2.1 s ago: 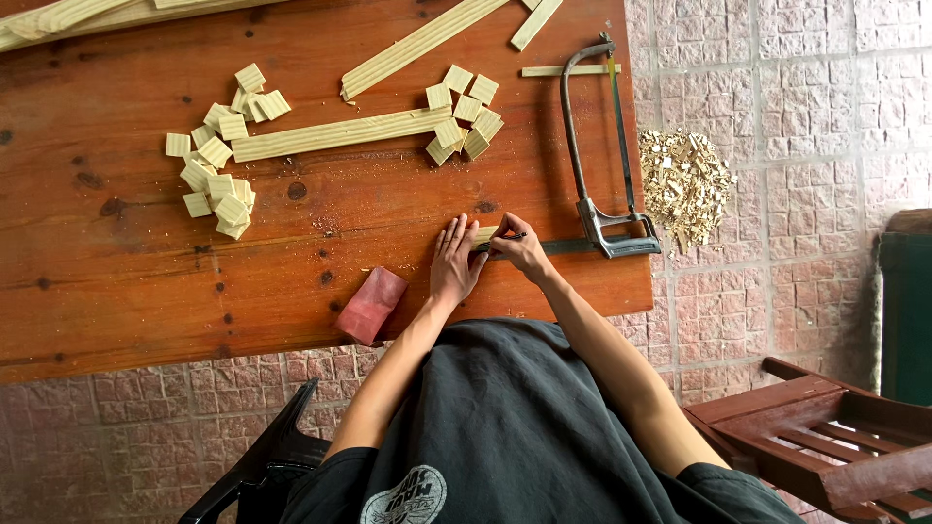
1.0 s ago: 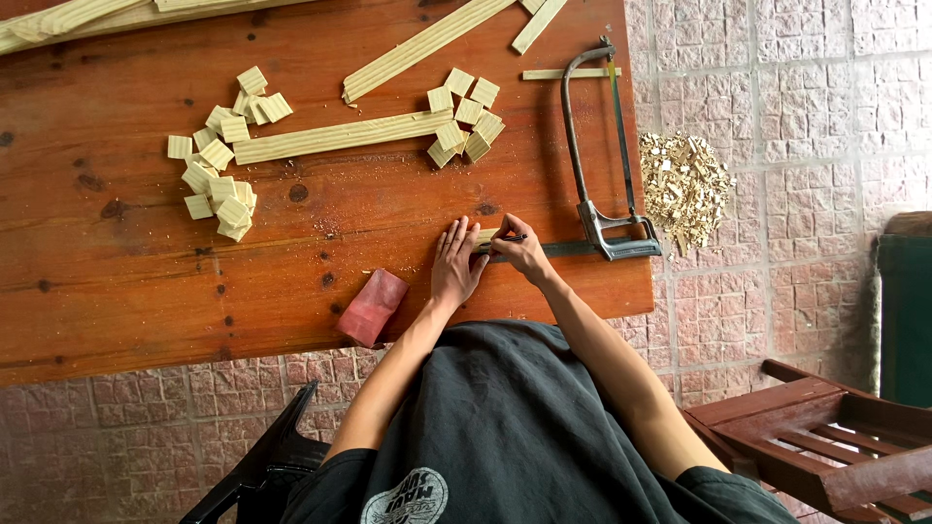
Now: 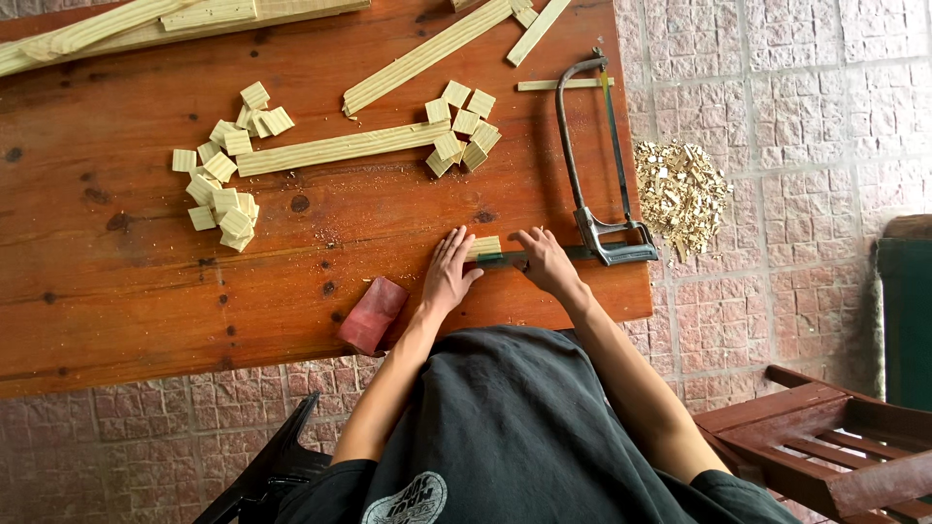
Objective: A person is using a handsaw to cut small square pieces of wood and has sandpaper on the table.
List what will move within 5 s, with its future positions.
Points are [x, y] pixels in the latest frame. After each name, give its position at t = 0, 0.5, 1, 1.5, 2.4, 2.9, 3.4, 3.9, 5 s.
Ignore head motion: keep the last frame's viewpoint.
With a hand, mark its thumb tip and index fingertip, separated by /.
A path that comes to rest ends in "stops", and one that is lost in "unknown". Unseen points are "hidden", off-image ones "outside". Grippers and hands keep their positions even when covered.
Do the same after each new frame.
thin black pen: [533, 247] [536, 255] [534, 255] [533, 255] [521, 245] [507, 240] [505, 242] [504, 242] [520, 233]
left hand: [486, 270]/[473, 234] [471, 274]/[473, 250] [472, 275]/[471, 250] [482, 261]/[470, 274] stops
right hand: [511, 262]/[511, 238] [516, 271]/[516, 251] [514, 270]/[514, 252] [512, 270]/[513, 251] [521, 217]/[504, 231] [485, 248]/[489, 243] [484, 247]/[486, 245] [483, 248]/[487, 246] [499, 230]/[500, 223]

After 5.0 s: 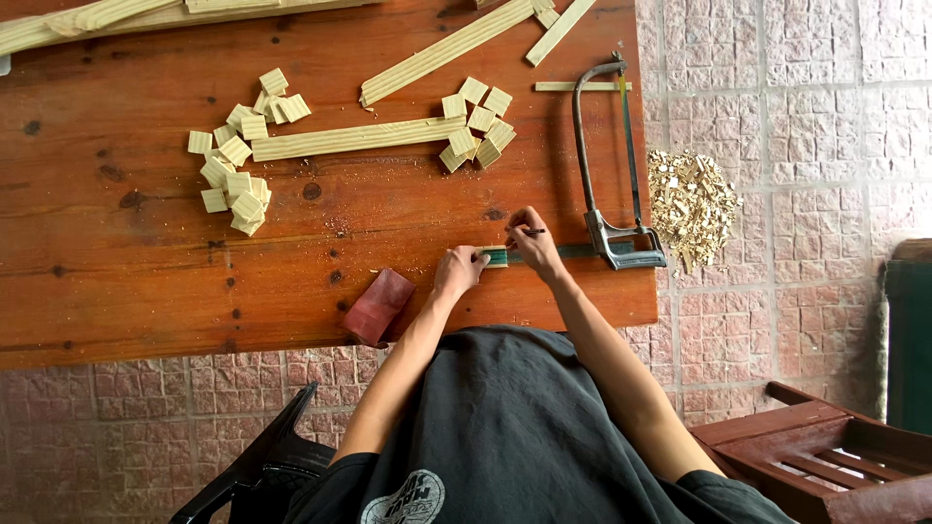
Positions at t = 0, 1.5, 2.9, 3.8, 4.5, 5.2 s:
metal-framed hacksaw: [607, 173] [607, 173] [760, 163] [739, 172] [707, 150] [717, 151]
short pale wood piece: [489, 256] [490, 240] [646, 201] stops
dark green ruler: [550, 252] [523, 285] stops
thin black pen: [529, 233] [513, 281] stops
left hand: [484, 255]/[481, 267] [479, 253]/[477, 230] [634, 212]/[633, 193] [640, 205]/[644, 187] [634, 210]/[645, 186] [638, 213]/[643, 189]
right hand: [508, 228]/[510, 221] [561, 263]/[565, 257] [760, 216]/[760, 235] [745, 213]/[738, 232] [705, 178]/[703, 204] [717, 178]/[716, 199]

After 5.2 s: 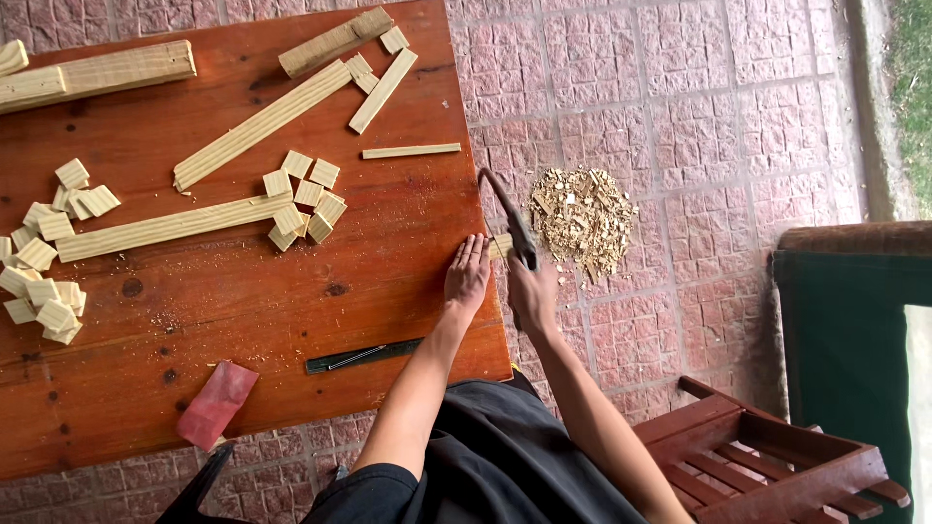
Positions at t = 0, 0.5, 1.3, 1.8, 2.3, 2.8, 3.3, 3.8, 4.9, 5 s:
left hand: [484, 265]/[486, 240] [486, 260]/[489, 234] [487, 252]/[481, 260] [485, 249]/[481, 252] [491, 255]/[485, 262] [469, 246]/[464, 242] [482, 258]/[473, 253] stops
right hand: [512, 253]/[511, 275] [512, 244]/[516, 261] [503, 242]/[506, 261] [505, 248]/[507, 262] [501, 234]/[498, 251] [495, 236]/[495, 249] [495, 231]/[495, 243] [500, 235]/[499, 249] [500, 237]/[500, 250] [507, 250]/[506, 263]

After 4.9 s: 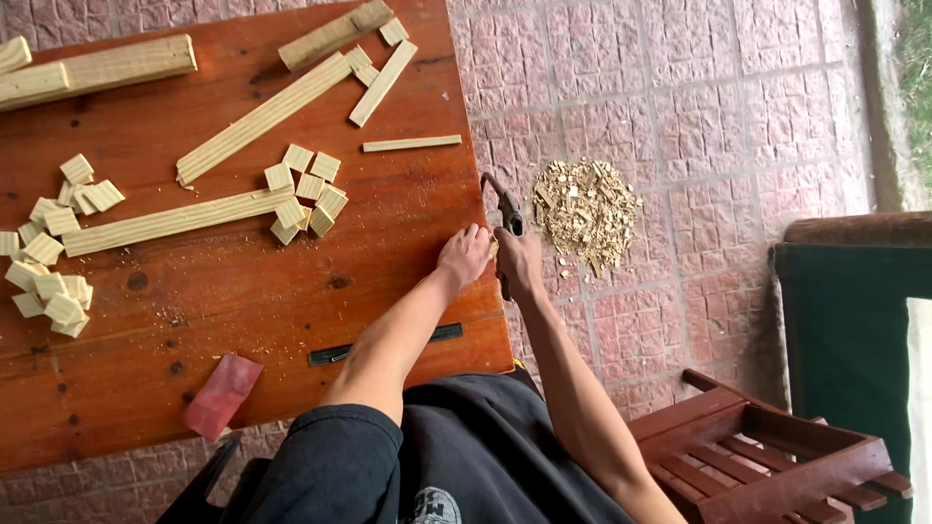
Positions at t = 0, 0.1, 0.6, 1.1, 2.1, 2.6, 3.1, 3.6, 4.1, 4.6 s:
left hand: [487, 254]/[478, 245] [486, 256]/[478, 248] [487, 255]/[482, 249] [492, 265]/[483, 257] [485, 256]/[478, 251] [485, 260]/[479, 258] [480, 261]/[478, 264] [493, 263]/[478, 245] stops

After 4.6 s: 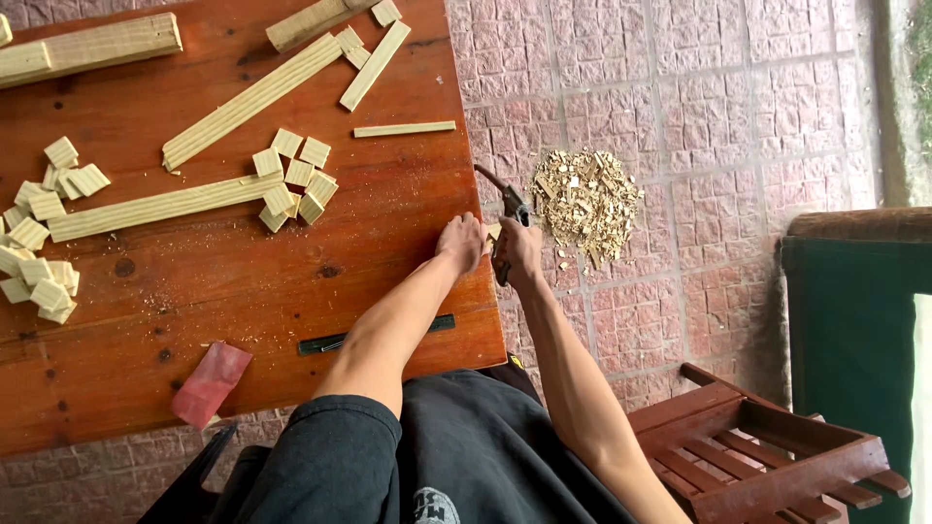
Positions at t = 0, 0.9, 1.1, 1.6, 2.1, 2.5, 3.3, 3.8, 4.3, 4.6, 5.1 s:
metal-framed hacksaw: [511, 205] [498, 215] [511, 223] [506, 199] [506, 208] [505, 208] [509, 217] [509, 220] [525, 227] stops
left hand: [481, 249]/[471, 238] [486, 249]/[478, 236] [490, 251]/[480, 231] [486, 238]/[478, 226] [489, 248]/[480, 232] [493, 246]/[489, 230] [487, 246]/[485, 246] [484, 245]/[485, 244] [485, 237]/[484, 236] [482, 239]/[484, 239] [485, 246]/[487, 245]
right hand: [507, 220]/[508, 237] [488, 224]/[488, 246] [502, 250]/[503, 269] [496, 209]/[492, 238] [495, 230]/[495, 254] [499, 238]/[500, 255] [505, 244]/[504, 262] [504, 246]/[504, 259] [520, 246]/[524, 266] [525, 236]/[536, 256] [518, 234]/[526, 251]

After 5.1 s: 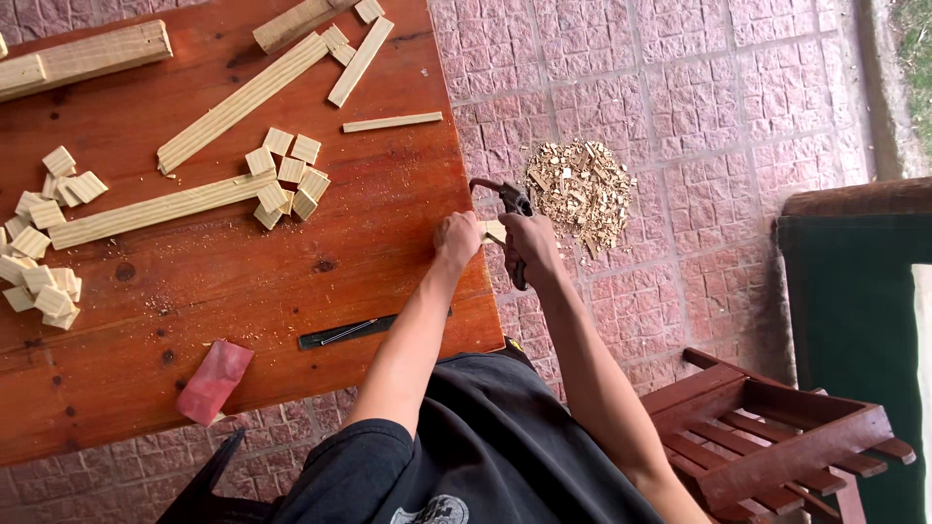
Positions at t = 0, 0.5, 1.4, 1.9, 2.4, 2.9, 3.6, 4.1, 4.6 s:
metal-framed hacksaw: [513, 205] [491, 208] [485, 202] [486, 205] [488, 209] [490, 205] [496, 204] [494, 205] [487, 204]
left hand: [474, 237]/[476, 236] [465, 239]/[460, 237] [470, 248]/[465, 243] [467, 249]/[461, 247] [465, 248]/[463, 251] [461, 246]/[462, 251] [471, 257]/[467, 232] [467, 238]/[467, 239] [477, 251]/[473, 251]
right hand: [502, 219]/[511, 234] [482, 228]/[487, 240] [476, 225]/[479, 236] [478, 223]/[480, 236] [482, 236]/[484, 247] [482, 228]/[486, 242] [492, 217]/[490, 240] [484, 229]/[487, 245] [481, 232]/[483, 244]

